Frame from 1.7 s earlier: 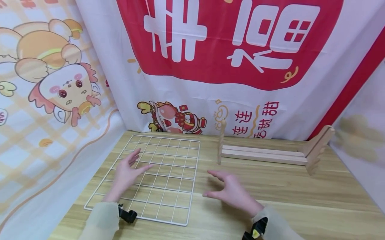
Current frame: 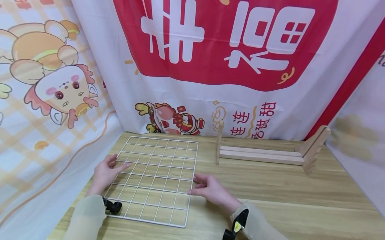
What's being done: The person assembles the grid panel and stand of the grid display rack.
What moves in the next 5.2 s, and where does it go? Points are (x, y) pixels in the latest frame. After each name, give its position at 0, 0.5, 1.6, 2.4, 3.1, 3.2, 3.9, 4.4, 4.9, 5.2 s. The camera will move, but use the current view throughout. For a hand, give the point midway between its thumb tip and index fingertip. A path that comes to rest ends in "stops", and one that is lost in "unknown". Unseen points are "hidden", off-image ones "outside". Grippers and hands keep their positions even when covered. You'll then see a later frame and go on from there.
white wire grid panel: (147, 175) (148, 175) (158, 175) (159, 175) (160, 171) (160, 170) (160, 161) (161, 156) (160, 152) (160, 149)
left hand: (120, 158) (119, 159) (122, 162) (122, 162) (118, 154) (119, 153) (113, 142) (109, 136) (107, 133) (105, 131)
right hand: (188, 182) (189, 182) (200, 175) (198, 175) (199, 171) (199, 170) (203, 162) (206, 158) (209, 156) (210, 155)

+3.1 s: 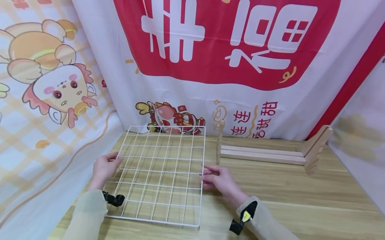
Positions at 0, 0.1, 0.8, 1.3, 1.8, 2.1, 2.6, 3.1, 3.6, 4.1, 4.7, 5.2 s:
white wire grid panel: (160, 171) (160, 170) (161, 161) (161, 156) (161, 151) (161, 149) stops
left hand: (118, 154) (119, 153) (113, 142) (109, 136) (106, 133) (105, 131) (102, 132) (101, 132) (116, 127) (130, 126) stops
right hand: (199, 171) (200, 170) (203, 162) (207, 158) (210, 156) (211, 155) (211, 158) (211, 158) (211, 159) (210, 160) (220, 157) (245, 151)

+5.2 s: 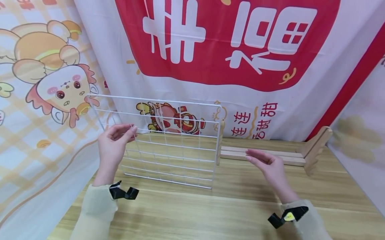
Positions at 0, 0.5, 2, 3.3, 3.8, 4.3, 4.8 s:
wooden rack stand: (263, 156) (263, 156) (263, 156) (263, 156) (264, 156) (255, 161) (247, 162)
right hand: (245, 152) (266, 157) (324, 159) (310, 134) (309, 132) (307, 144) (296, 145)

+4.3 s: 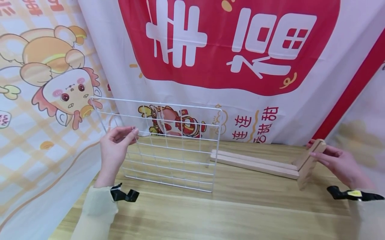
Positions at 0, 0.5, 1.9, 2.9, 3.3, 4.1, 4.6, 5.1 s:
white wire grid panel: (162, 151) (162, 151) (163, 151) (171, 153) (172, 154) (175, 156) (180, 158) (181, 157)
wooden rack stand: (255, 165) (246, 166) (215, 172) (211, 172) (211, 173) (205, 174) stops
left hand: (133, 129) (133, 129) (132, 128) (141, 132) (143, 131) (145, 133) (150, 135) (153, 133)
right hand: (308, 148) (297, 149) (261, 153) (257, 152) (257, 152) (251, 154) stops

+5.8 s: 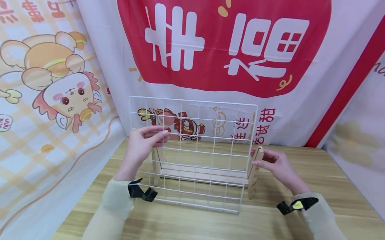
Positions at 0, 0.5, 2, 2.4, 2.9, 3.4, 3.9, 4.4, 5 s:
white wire grid panel: (192, 158) (198, 151) (204, 117) (206, 108) (209, 100) (210, 89) (209, 91) stops
left hand: (163, 129) (171, 121) (174, 86) (177, 76) (179, 66) (178, 55) (177, 58) (176, 59) (174, 60)

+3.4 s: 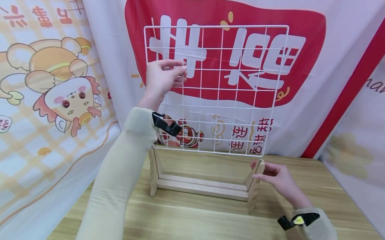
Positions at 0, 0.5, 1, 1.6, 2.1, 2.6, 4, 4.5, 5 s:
white wire grid panel: (211, 97) (210, 98) (209, 99) (210, 101) (212, 104) (212, 106) (211, 111) (210, 113) (209, 115)
left hand: (181, 63) (180, 66) (179, 67) (178, 67) (181, 70) (181, 72) (178, 79) (178, 83) (177, 85)

